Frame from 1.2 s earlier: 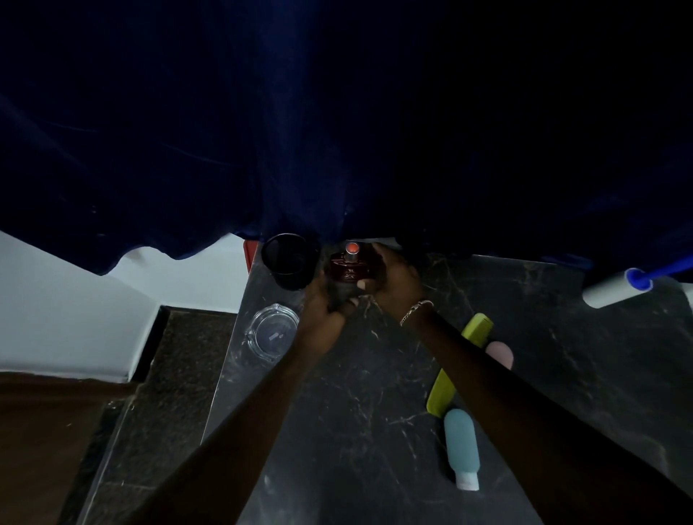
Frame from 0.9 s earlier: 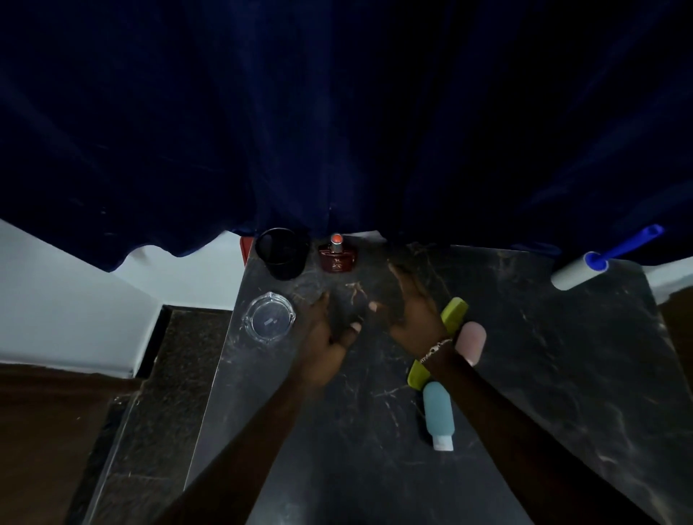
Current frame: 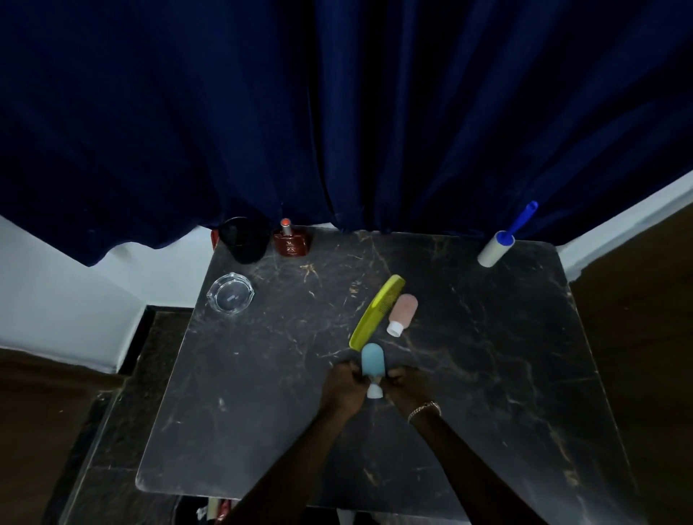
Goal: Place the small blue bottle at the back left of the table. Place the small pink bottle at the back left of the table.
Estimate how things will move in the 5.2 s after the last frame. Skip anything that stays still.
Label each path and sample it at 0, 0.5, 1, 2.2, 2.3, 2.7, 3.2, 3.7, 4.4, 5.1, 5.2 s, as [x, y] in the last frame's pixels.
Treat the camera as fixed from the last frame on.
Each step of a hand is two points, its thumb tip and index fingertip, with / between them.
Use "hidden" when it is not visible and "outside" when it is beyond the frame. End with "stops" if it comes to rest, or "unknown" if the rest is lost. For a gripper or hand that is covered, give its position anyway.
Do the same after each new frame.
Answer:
small blue bottle with white cap: [374, 368] [366, 362] [305, 290] [290, 272] stops
small pink bottle with white cap: [402, 314] [402, 314] [402, 314] [402, 314] [402, 314] [402, 314] [403, 312] [404, 310] [308, 290] [276, 302] [277, 304]
left hand: [366, 378]/[365, 374] [365, 377]/[360, 373] [301, 305]/[292, 299] [280, 283]/[280, 269] [280, 283]/[279, 267] [286, 297]/[273, 278] [375, 311]/[373, 304] [403, 317]/[395, 312] [304, 303]/[303, 294] [271, 315]/[270, 301] [270, 317]/[271, 301]
right hand: [375, 380]/[384, 390] [368, 380]/[375, 380] [306, 302]/[316, 298] [291, 280]/[295, 268] [294, 281]/[295, 269] [303, 288]/[310, 261] [403, 317]/[416, 308] [402, 321]/[409, 318] [308, 306]/[317, 294] [275, 307]/[286, 300] [282, 310]/[287, 302]

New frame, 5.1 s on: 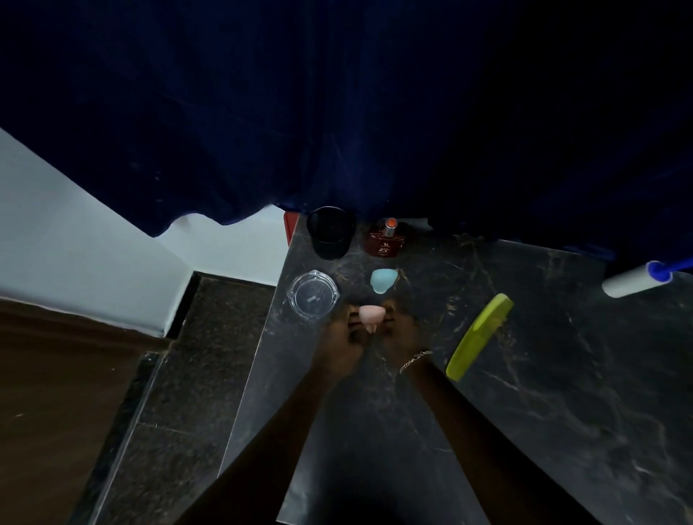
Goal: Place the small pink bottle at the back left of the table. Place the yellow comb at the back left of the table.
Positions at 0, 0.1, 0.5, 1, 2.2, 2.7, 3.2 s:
yellow comb: [479, 337] [479, 337] [479, 337] [480, 335] [446, 313] [424, 288] [423, 292]
left hand: [363, 330]/[365, 314] [361, 332]/[365, 315] [369, 337]/[367, 317] [411, 367]/[405, 375] [445, 349]/[442, 340] [424, 334]/[417, 314] [423, 358]/[418, 332]
right hand: [370, 323]/[382, 315] [375, 325]/[382, 316] [383, 330]/[376, 320] [455, 346]/[494, 334] [438, 332]/[451, 312] [421, 307]/[425, 285] [421, 314]/[426, 296]

